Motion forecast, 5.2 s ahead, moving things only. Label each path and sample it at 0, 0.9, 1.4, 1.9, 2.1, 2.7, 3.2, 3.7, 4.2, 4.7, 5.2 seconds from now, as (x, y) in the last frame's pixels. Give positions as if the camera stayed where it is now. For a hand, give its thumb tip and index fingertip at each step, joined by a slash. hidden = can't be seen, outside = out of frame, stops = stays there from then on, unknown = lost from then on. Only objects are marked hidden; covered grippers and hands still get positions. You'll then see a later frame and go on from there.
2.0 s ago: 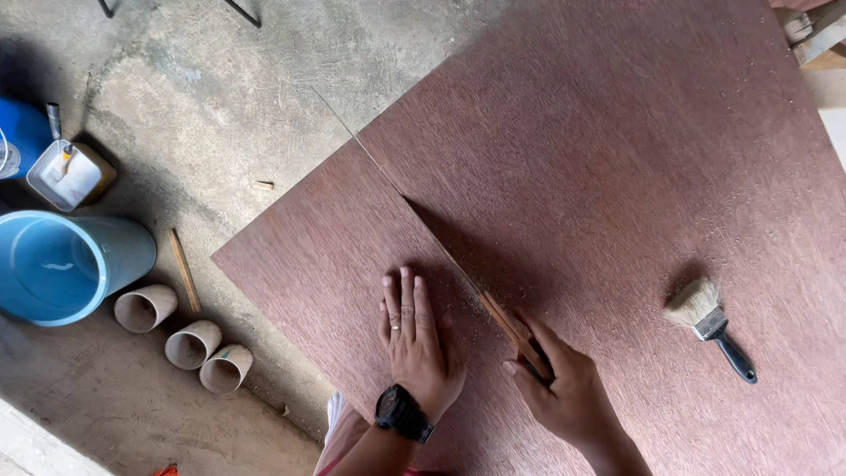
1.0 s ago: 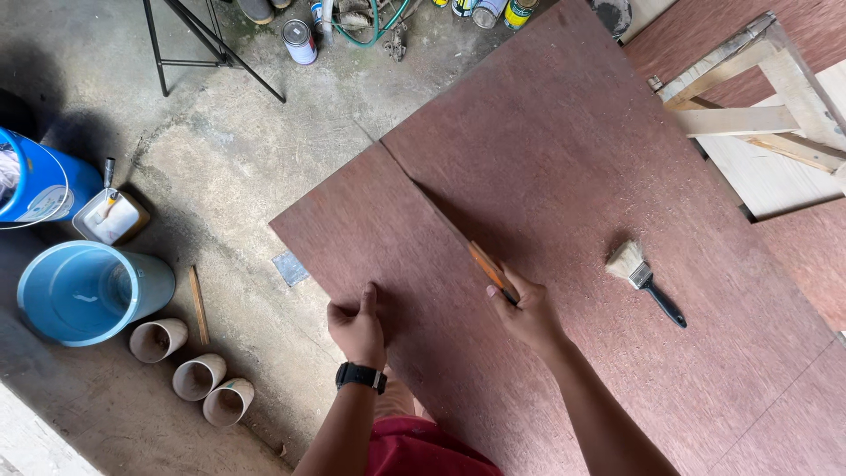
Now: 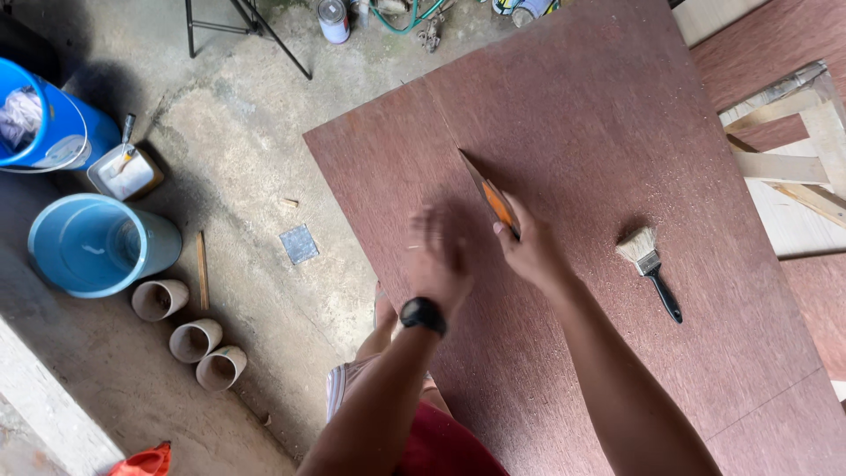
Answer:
hand saw with orange handle: (484, 184) (532, 266) (517, 244) (486, 198) (515, 247) (493, 208) (487, 204) (540, 281) (530, 264) (484, 197) (509, 240)
left hand: (460, 242)/(445, 210) (491, 251)/(471, 217) stops
right hand: (497, 225)/(499, 193) (570, 336)/(570, 301) (553, 310)/(550, 276) (508, 247)/(513, 219) (543, 310)/(543, 278) (509, 259)/(513, 229) (512, 254)/(517, 228) (582, 352)/(580, 318) (562, 331)/(561, 297) (502, 241)/(502, 214) (535, 294)/(532, 264)

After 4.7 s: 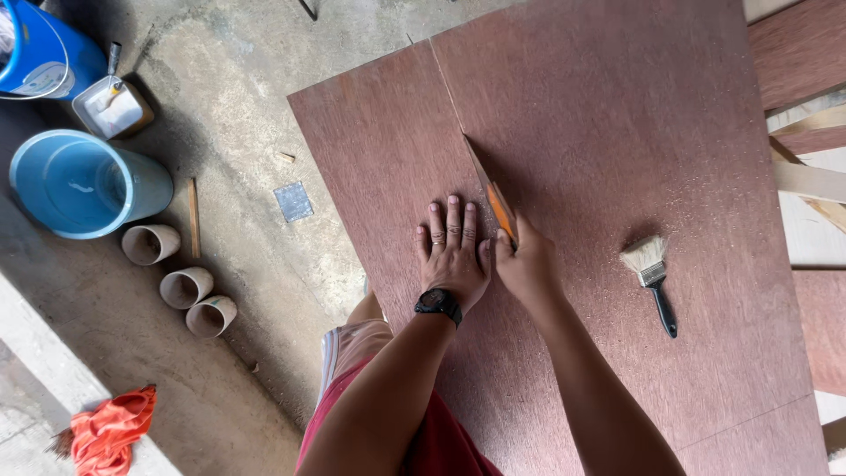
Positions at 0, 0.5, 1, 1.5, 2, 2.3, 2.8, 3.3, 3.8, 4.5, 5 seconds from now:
hand saw with orange handle: (486, 184) (507, 233) (543, 304) (502, 223) (492, 207) (530, 284) (491, 199) (512, 244) (547, 311) (552, 313) (514, 249)
right hand: (499, 234)/(504, 205) (527, 296)/(528, 262) (576, 392)/(579, 353) (522, 281)/(521, 245) (506, 262)/(508, 239) (556, 357)/(561, 320) (505, 252)/(513, 222) (529, 308)/(534, 272) (582, 397)/(584, 358) (588, 401)/(593, 364) (533, 308)/(535, 277)

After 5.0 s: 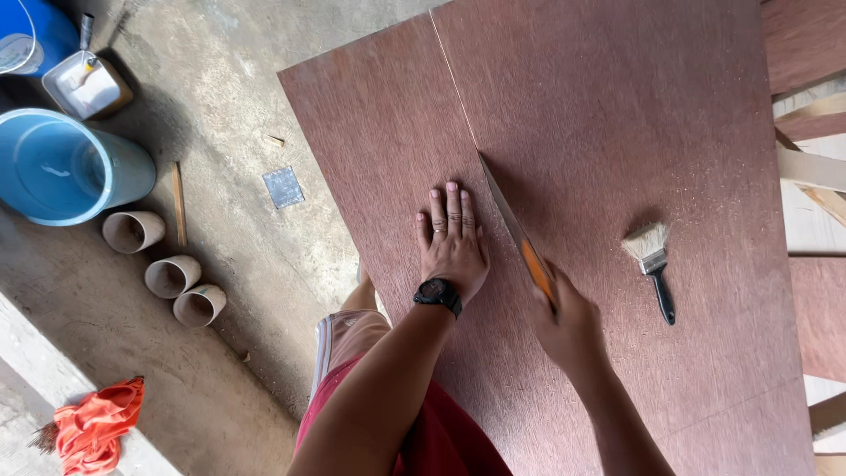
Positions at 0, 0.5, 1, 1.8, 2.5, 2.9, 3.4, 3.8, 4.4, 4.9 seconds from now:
hand saw with orange handle: (518, 234) (499, 197) (535, 278) (511, 237) (513, 234) (536, 275) (500, 198) (536, 278) (552, 310) (525, 256)
right hand: (537, 295)/(539, 263) (511, 249)/(518, 220) (564, 354)/(567, 322) (528, 302)/(536, 270) (528, 292)/(531, 257) (563, 346)/(566, 311) (513, 253)/(521, 224) (559, 351)/(564, 317) (585, 393)/(587, 354) (547, 319)/(548, 289)

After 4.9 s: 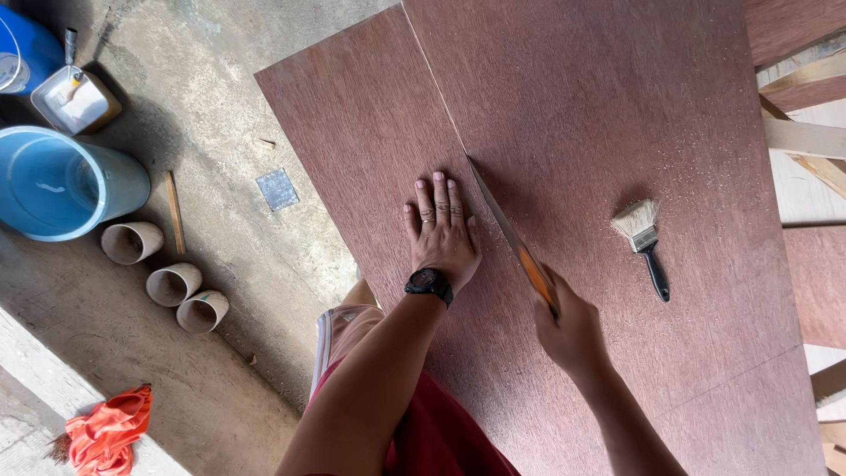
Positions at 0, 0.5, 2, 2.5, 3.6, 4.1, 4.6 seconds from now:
hand saw with orange handle: (514, 239) (488, 191) (485, 193) (502, 230) (527, 268) (487, 199) (532, 273)
right hand: (539, 300)/(538, 270) (503, 244)/(508, 217) (503, 249)/(508, 219) (516, 288)/(522, 261) (556, 332)/(553, 300) (502, 247)/(500, 227) (562, 337)/(561, 307)

